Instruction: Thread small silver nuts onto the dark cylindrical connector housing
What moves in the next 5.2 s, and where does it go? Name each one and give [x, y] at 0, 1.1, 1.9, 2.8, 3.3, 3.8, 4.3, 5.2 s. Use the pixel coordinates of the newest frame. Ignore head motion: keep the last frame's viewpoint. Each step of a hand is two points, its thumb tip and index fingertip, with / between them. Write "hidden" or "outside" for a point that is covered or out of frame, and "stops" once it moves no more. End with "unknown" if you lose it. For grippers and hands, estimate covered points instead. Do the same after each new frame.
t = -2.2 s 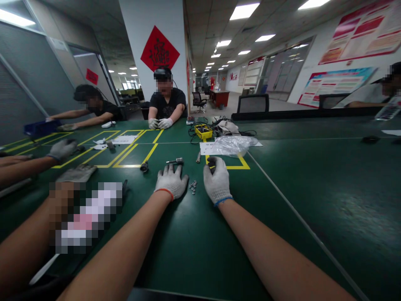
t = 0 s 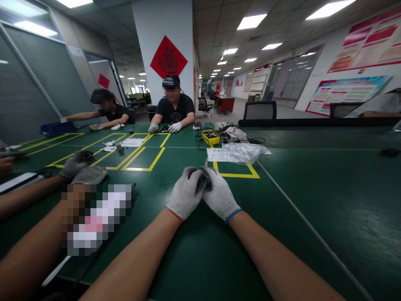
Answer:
dark cylindrical connector housing: [204, 177] [209, 178] [209, 180] [209, 186] [207, 187] [206, 187] [218, 177] [210, 183]
left hand: [201, 180]/[202, 174] [199, 193]/[199, 192] [195, 182]/[196, 183] [206, 185]/[208, 186] [205, 184]/[205, 187] [206, 184]/[207, 184] [195, 186]/[202, 182] [204, 181]/[207, 179]
right hand: [203, 185]/[199, 169] [206, 181]/[204, 176] [208, 186]/[202, 178] [202, 189]/[199, 187] [202, 190]/[197, 184] [200, 189]/[197, 184] [212, 179]/[211, 172] [204, 184]/[206, 182]

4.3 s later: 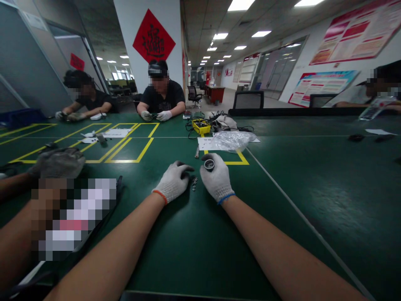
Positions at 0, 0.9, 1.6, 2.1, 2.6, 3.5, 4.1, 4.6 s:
dark cylindrical connector housing: [209, 165] [202, 171] [200, 174] [203, 172] [204, 168] [211, 161] [204, 165] [201, 171]
left hand: [186, 175]/[192, 171] [195, 170]/[198, 167] [198, 175]/[202, 175] [197, 173]/[204, 171] [186, 176]/[195, 168] [188, 176]/[191, 177] [188, 168]/[189, 168] [195, 170]/[197, 170]
right hand: [203, 167]/[201, 161] [195, 173]/[197, 171] [194, 178]/[195, 175] [195, 174]/[197, 171] [195, 169]/[198, 168] [199, 163]/[207, 159] [198, 171]/[197, 166] [194, 177]/[193, 173]

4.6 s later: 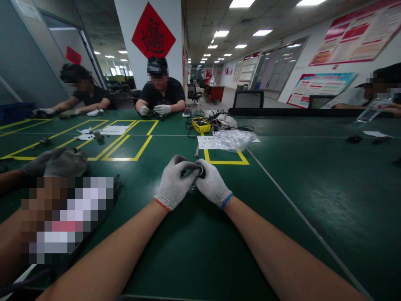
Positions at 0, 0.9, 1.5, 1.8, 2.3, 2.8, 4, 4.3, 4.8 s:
right hand: [194, 177]/[193, 172] [193, 177]/[191, 173] [193, 177]/[191, 173] [193, 177]/[191, 174] [193, 177]/[192, 174] [192, 178]/[191, 174] [198, 173]/[195, 170] [197, 173]/[195, 170] [195, 175]/[194, 155]

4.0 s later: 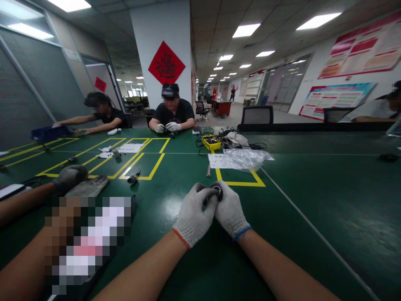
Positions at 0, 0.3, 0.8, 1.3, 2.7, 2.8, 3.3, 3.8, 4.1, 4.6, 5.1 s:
dark cylindrical connector housing: [216, 191] [215, 185] [209, 187] [203, 183] [186, 182] [186, 182] [184, 177] [183, 155] [178, 143] hidden hidden
left hand: [213, 194]/[219, 190] [211, 193]/[216, 192] [213, 192]/[211, 184] [208, 186]/[203, 180] [188, 188]/[186, 178] [189, 188]/[186, 177] [197, 193]/[188, 180] [197, 165]/[185, 158] [193, 162]/[184, 158] [155, 174]/[147, 167] [159, 167]/[153, 168]
right hand: [212, 192]/[209, 189] [210, 192]/[209, 189] [209, 194]/[207, 173] [208, 192]/[203, 180] [210, 187]/[211, 175] [210, 187]/[211, 176] [212, 185]/[213, 177] [212, 185]/[212, 179] [212, 186]/[211, 180] stops

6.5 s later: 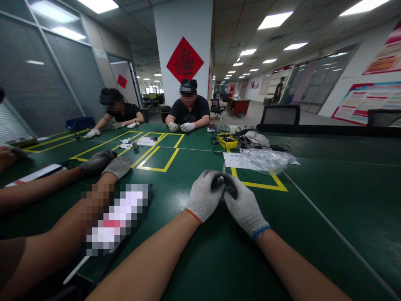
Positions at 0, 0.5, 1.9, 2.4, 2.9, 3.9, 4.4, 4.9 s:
dark cylindrical connector housing: [219, 181] [224, 182] [233, 183] [235, 186] [233, 187] [239, 188] [245, 188] [243, 190]
left hand: [221, 185]/[222, 177] [224, 185]/[229, 176] [216, 194]/[217, 197] [229, 186]/[229, 185] [228, 186]/[229, 189] [223, 185]/[234, 179] [214, 199]/[225, 201] [217, 195]/[220, 196]
right hand: [226, 190]/[221, 175] [228, 189]/[226, 175] [225, 187]/[222, 178] [226, 192]/[224, 186] [224, 193]/[221, 186] [228, 189]/[228, 184] [229, 187]/[231, 186] [230, 193]/[232, 188]

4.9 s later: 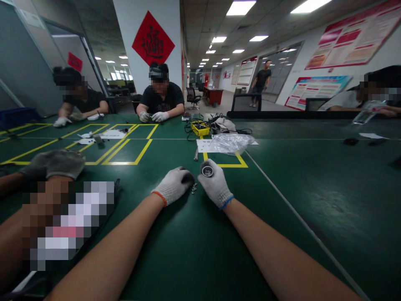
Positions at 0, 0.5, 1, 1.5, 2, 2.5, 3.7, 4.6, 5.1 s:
left hand: [190, 180]/[193, 182] [193, 167]/[195, 166] [200, 176]/[203, 176] [199, 177]/[203, 176] [195, 174]/[195, 168] [189, 187]/[193, 184] [193, 187]/[193, 189] [193, 186]/[192, 187] [189, 167]/[191, 167]

